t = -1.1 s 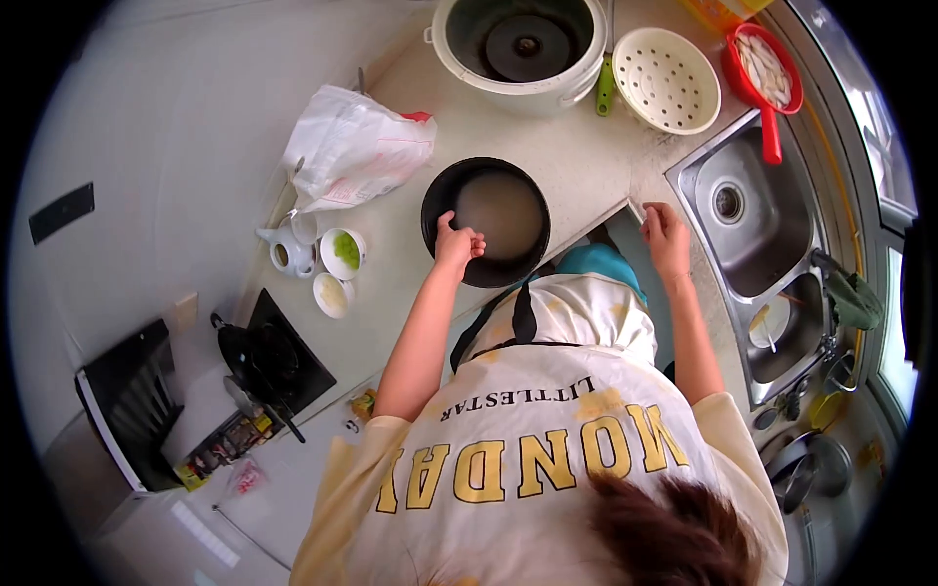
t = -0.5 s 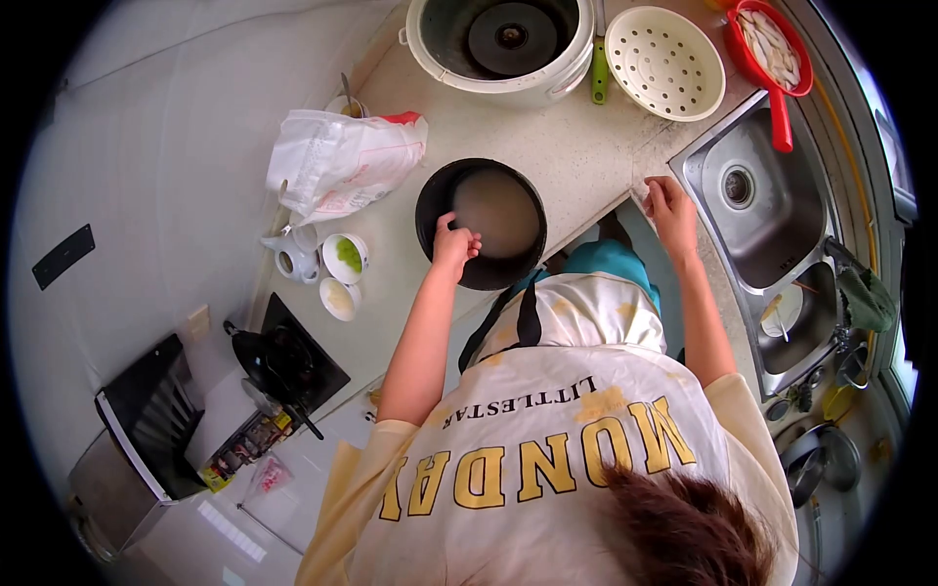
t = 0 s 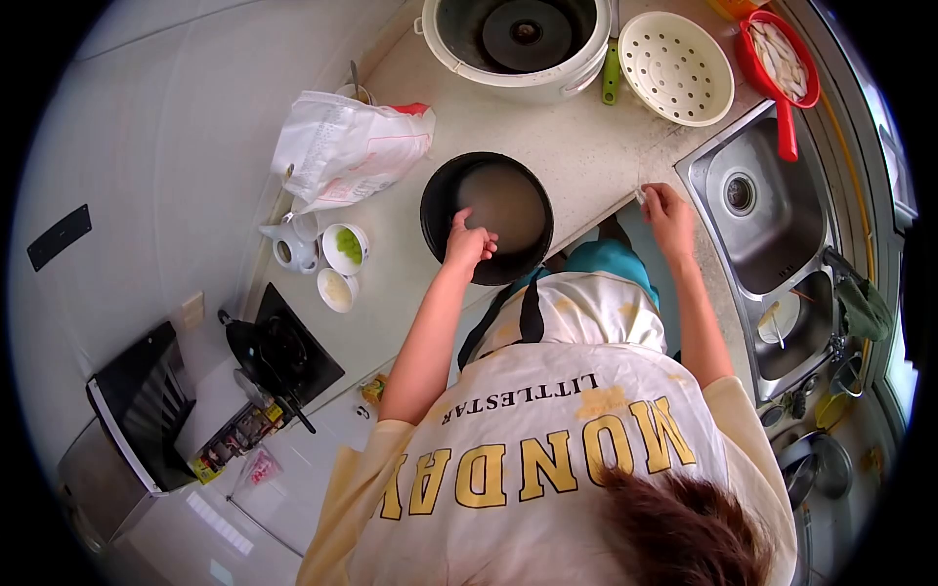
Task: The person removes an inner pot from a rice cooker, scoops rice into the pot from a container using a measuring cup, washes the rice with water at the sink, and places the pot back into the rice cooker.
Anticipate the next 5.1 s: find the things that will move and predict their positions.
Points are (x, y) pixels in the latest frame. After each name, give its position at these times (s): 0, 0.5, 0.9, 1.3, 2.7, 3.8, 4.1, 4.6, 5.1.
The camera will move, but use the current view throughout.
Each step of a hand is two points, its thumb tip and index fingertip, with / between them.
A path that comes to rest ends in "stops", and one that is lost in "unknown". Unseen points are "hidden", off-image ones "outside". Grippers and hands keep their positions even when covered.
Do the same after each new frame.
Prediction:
black inner pot with rice: (487, 218) (486, 217) (502, 210) (560, 199) (709, 180) outside outside (507, 7) (509, 18)
left hand: (484, 236)/(471, 211) (441, 241)/(432, 244) (451, 230)/(443, 234) (494, 222)/(478, 234) (654, 181)/(639, 189) (393, 52)/(374, 80) (427, 50)/(415, 59) (448, 47)/(440, 54) (437, 91)/(438, 117)
right hand: (650, 191)/(645, 191) (509, 210)/(498, 215) (540, 178)/(525, 185) (647, 187)/(615, 170) (799, 250)/(809, 265) (581, 13)/outside outside (586, 7)/outside (546, 32)/(531, 5)

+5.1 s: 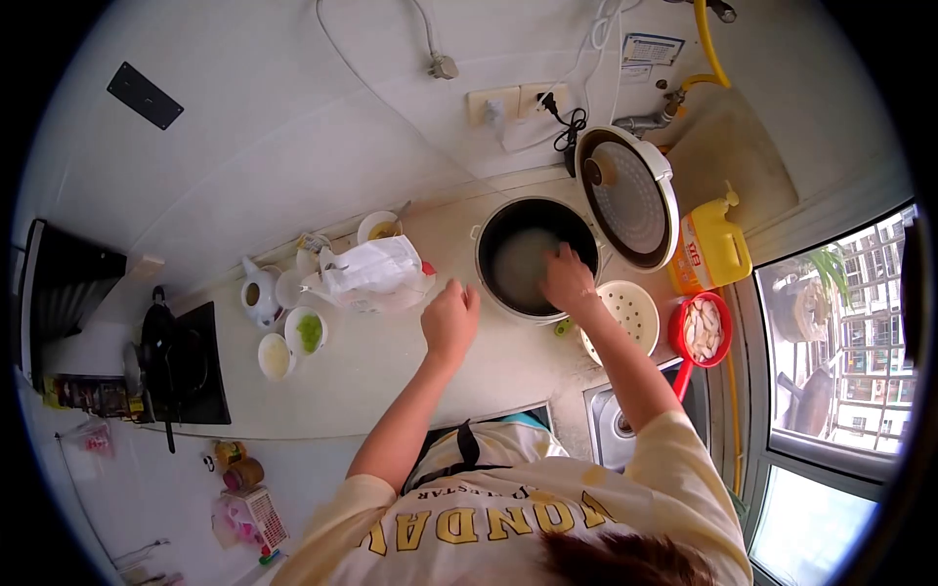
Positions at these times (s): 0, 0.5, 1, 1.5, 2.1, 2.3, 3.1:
left hand: (471, 289)/(461, 304) (405, 388)/(399, 402) (407, 397)/(401, 412) (379, 413)/(376, 428) (373, 426)/(370, 441) (373, 426)/(371, 441) (369, 436)/(369, 450)
right hand: (552, 280)/(554, 256) (520, 250)/(525, 242) (549, 246)/(552, 244) (538, 197)/(526, 200) (557, 295)/(562, 293) (533, 279)/(540, 279) (600, 235)/(602, 225)

